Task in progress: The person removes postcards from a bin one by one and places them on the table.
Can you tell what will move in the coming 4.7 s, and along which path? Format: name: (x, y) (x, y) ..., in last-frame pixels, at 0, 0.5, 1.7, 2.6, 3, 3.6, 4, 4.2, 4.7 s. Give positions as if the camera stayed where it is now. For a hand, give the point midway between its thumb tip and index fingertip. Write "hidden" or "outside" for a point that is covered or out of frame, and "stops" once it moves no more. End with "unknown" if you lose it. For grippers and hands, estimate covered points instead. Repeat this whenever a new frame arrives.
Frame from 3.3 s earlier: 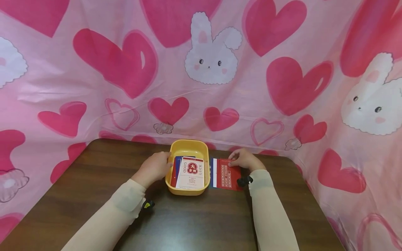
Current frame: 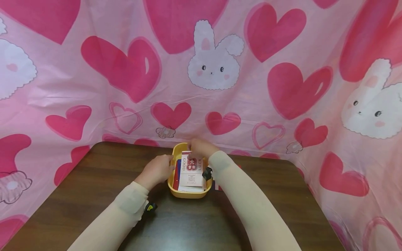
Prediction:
white and red Good Luck postcard: (192, 169) (195, 161) (230, 163) (236, 174) (236, 176) (235, 175) (238, 175) stops
right hand: (188, 158) (193, 146) (230, 148) (232, 164) (233, 166) (232, 165) (224, 154) (221, 152) (192, 152)

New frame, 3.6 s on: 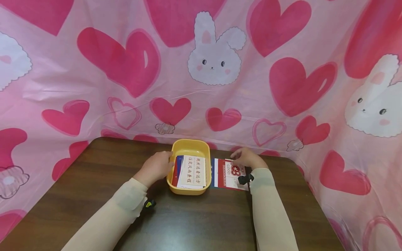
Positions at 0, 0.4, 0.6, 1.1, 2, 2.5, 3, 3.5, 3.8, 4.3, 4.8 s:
white postcard with orange calligraphy: (192, 172) (192, 172) (192, 172) (192, 172) (192, 173) (192, 171) (191, 165) (203, 157) (218, 154) (234, 159) (244, 164)
right hand: (232, 162) (224, 152) (221, 149) (192, 149) (190, 164) (190, 164) (186, 153) (202, 143) (219, 139) (235, 145) (245, 152)

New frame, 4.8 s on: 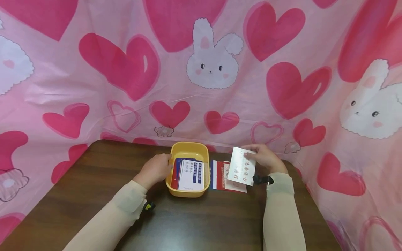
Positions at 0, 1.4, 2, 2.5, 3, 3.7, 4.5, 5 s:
white postcard with orange calligraphy: (242, 166) (239, 176) (238, 176) (235, 176) stops
right hand: (243, 154) (238, 166) (237, 166) (231, 155) (211, 148) (184, 162) (189, 167) (186, 156)

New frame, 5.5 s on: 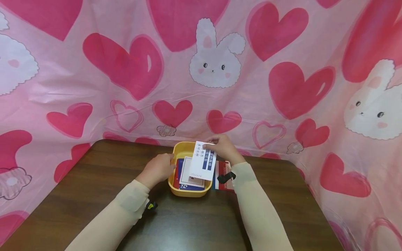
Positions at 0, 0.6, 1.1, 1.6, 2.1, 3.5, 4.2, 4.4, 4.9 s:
white postcard with blue text bars: (203, 161) (234, 160) (250, 169) (247, 174) (244, 176) stops
right hand: (203, 146) (233, 144) (248, 154) (244, 161) (241, 164) (231, 151) (191, 149) (188, 156) (191, 165)

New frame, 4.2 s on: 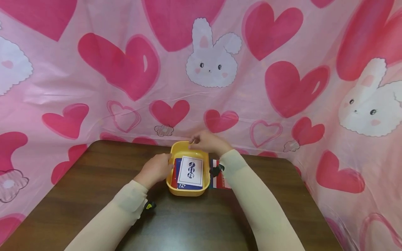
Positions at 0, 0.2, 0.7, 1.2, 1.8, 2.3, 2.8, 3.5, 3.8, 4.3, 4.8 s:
white postcard with blue circles and border: (191, 171) (191, 171) (191, 171) (190, 171) (191, 165) (202, 160) (216, 159) (244, 161) (250, 170) (246, 173) (245, 175)
right hand: (189, 148) (186, 156) (189, 165) (188, 161) (188, 151) (203, 146) (217, 144) (247, 149) (250, 157) (246, 163) (244, 165)

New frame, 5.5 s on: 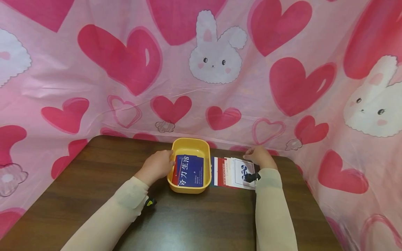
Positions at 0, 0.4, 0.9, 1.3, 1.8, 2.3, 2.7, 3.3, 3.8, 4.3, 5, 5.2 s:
blue postcard with large white characters: (190, 172) (190, 172) (190, 172) (190, 172) (188, 173) (187, 172) (186, 167) (196, 158) (213, 152) (234, 156) (252, 164) (254, 166)
right hand: (245, 158) (237, 147) (201, 145) (187, 154) (189, 162) (189, 163) (187, 154) (197, 142) (220, 138) (237, 140) (252, 150) (253, 152)

